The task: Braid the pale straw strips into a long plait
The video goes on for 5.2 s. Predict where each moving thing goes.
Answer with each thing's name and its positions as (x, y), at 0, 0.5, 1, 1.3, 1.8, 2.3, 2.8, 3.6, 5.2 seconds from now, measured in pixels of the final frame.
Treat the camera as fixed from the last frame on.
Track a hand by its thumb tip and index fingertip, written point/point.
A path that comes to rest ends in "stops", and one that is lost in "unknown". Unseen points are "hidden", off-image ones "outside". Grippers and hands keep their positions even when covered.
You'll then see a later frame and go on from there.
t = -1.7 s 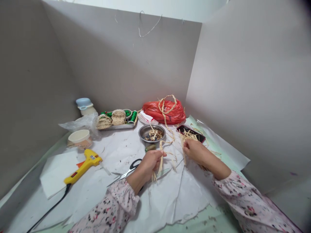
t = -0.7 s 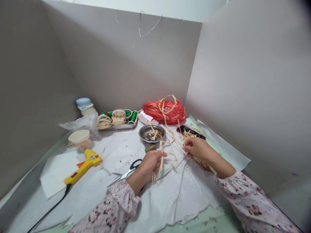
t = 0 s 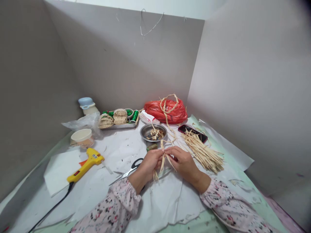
long braided straw plait: (162, 144) (162, 144) (164, 144) (165, 145) (166, 145) (165, 145) (166, 145) (167, 145) (169, 145)
pale straw strip: (170, 162) (169, 164) (163, 168) (164, 174) (165, 175) (165, 176) (162, 176) (158, 177) hidden
left hand: (168, 150)/(165, 156) (167, 149)/(164, 155) (169, 150)/(167, 157) (170, 151)/(167, 159) (169, 153)/(167, 159) (167, 152)/(166, 160) (169, 153)/(166, 161) (168, 155)/(170, 162) (165, 153)/(165, 159)
right hand: (169, 156)/(164, 155) (167, 158)/(162, 157) (173, 151)/(168, 148) (169, 153)/(166, 157) (170, 153)/(167, 157) (169, 157)/(166, 157) (168, 157)/(168, 157) (170, 151)/(169, 159) (169, 152)/(169, 156)

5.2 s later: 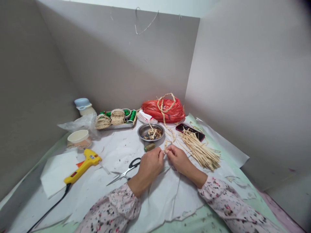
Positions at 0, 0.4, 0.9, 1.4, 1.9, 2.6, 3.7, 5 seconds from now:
long braided straw plait: (166, 144) (167, 143) (169, 141) (166, 143) (165, 144) (163, 144) (160, 142) (160, 142)
left hand: (162, 152)/(162, 158) (166, 158)/(166, 161) (167, 161)/(166, 165) (163, 149)/(164, 153) (168, 151)/(167, 160) (165, 152)/(163, 159) (164, 148)/(163, 154) (164, 149)/(160, 154)
right hand: (166, 151)/(166, 155) (167, 150)/(167, 153) (167, 148)/(167, 152) (166, 149)/(168, 154) (165, 152)/(166, 155) (166, 151)/(167, 157) (168, 155)/(167, 161) (167, 154)/(165, 153)

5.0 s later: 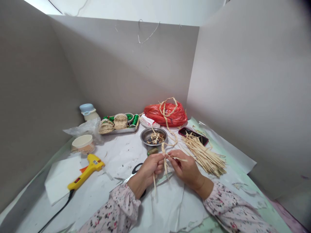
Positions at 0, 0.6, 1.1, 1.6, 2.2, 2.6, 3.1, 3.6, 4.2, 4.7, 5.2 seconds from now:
long braided straw plait: (163, 147) (162, 147) (165, 147) (167, 148) (168, 148) (168, 149) (169, 151) (170, 152) (171, 151) (171, 148) (171, 147)
left hand: (167, 154)/(164, 159) (167, 154)/(164, 159) (169, 155)/(168, 160) (170, 158)/(168, 164) (168, 161)/(168, 164) (168, 162)/(168, 165) (167, 162)/(167, 168) (167, 162)/(169, 169) (166, 160)/(165, 163) (170, 161)/(169, 166) (172, 166)/(170, 167)

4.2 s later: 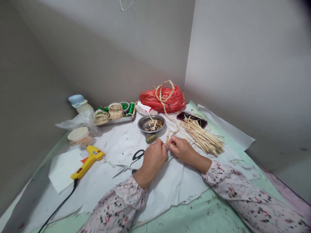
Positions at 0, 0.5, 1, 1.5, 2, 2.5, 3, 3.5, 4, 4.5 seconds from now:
long braided straw plait: (168, 137) (168, 134) (168, 133) (170, 132) (166, 132) (166, 134) (165, 134) (164, 135) (163, 134) (162, 133)
left hand: (163, 145)/(163, 148) (167, 146)/(167, 150) (170, 150)/(168, 151) (172, 149)/(172, 155) (168, 141)/(169, 142) (170, 141)/(167, 150) (167, 143)/(165, 149) (165, 144)/(165, 149) (166, 140)/(160, 146) (163, 140)/(164, 145)
right hand: (170, 145)/(170, 147) (170, 142)/(170, 144) (170, 141)/(169, 142) (171, 140)/(171, 141) (169, 143)/(171, 146) (169, 143)/(170, 146) (168, 143)/(166, 146) (167, 143)/(169, 146) (164, 151)/(166, 153) (183, 135)/(186, 135)

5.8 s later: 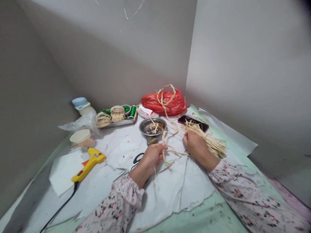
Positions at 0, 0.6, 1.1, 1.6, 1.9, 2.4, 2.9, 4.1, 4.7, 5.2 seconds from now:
long braided straw plait: (164, 136) (164, 136) (165, 136) (163, 135) (163, 135) (167, 136) (168, 137) (170, 137) stops
pale straw strip: (187, 133) (186, 142) (183, 155) (170, 159) (170, 162) (172, 170) (172, 170) (168, 171) hidden hidden
left hand: (167, 143)/(167, 149) (167, 142)/(167, 149) (169, 144)/(167, 150) (167, 143)/(165, 148) (168, 143)/(165, 148) (171, 145)/(170, 150) (170, 148)/(169, 152) (164, 145)/(165, 152) (171, 152)/(173, 158) (173, 153)/(173, 153)
right hand: (186, 137)/(186, 137) (177, 140)/(173, 138) (171, 147)/(166, 147) (169, 149)/(163, 151) (169, 149)/(164, 151) (172, 143)/(168, 147) (170, 146)/(168, 148) (172, 148)/(172, 150) (173, 145)/(172, 146) (171, 144)/(172, 146)

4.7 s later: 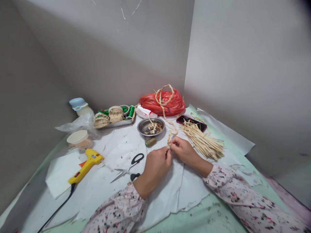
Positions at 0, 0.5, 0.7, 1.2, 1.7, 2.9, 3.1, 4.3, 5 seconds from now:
long braided straw plait: (170, 137) (170, 136) (170, 135) (172, 135) (168, 137) (162, 137) (161, 136) (166, 136) (168, 138)
left hand: (169, 152)/(171, 158) (171, 154)/(171, 153) (172, 153)/(170, 158) (167, 144)/(168, 151) (170, 145)/(169, 152) (165, 144)/(159, 151) (164, 143)/(160, 150) (167, 149)/(167, 153) (165, 150)/(166, 155)
right hand: (171, 145)/(170, 146) (169, 144)/(170, 146) (169, 143)/(170, 145) (172, 142)/(172, 142) (168, 147)/(170, 149) (165, 157)/(162, 156) (166, 157)/(163, 159) (167, 147)/(167, 148) (165, 148)/(166, 149)

